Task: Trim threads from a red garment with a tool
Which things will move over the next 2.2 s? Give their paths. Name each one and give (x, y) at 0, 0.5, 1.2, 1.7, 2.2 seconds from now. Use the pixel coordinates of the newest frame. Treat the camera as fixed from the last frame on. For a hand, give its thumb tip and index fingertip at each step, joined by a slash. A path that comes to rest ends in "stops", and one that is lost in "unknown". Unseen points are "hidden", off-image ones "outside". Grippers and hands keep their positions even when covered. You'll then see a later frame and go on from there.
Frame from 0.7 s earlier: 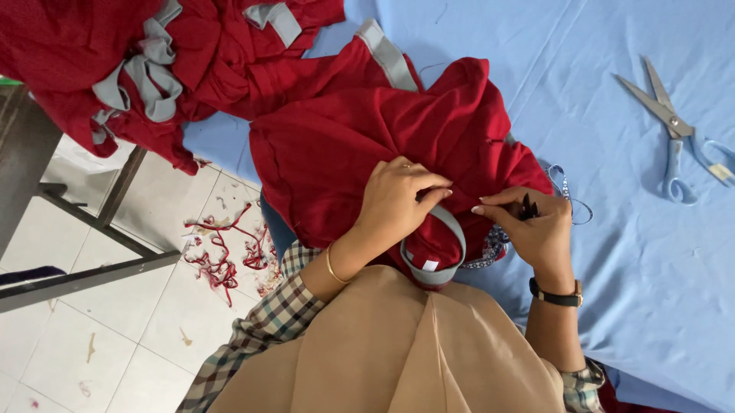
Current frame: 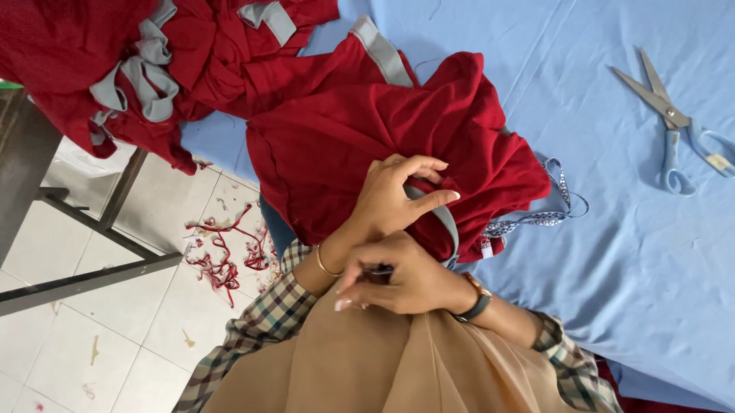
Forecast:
small black thread snips: (378, 271) (399, 222) (437, 193) (440, 190) (493, 212)
red shirt with gray collar: (394, 145) (394, 150) (392, 149) (393, 151) (383, 157)
left hand: (450, 191)/(445, 172) (421, 175)/(425, 172) (420, 176)/(424, 174) (421, 178)/(423, 180) (137, 244)/(156, 244)
right hand: (334, 301)/(343, 295) (378, 235)/(360, 219) (431, 201)/(449, 206) (435, 195)/(452, 212) (467, 200)/(478, 221)

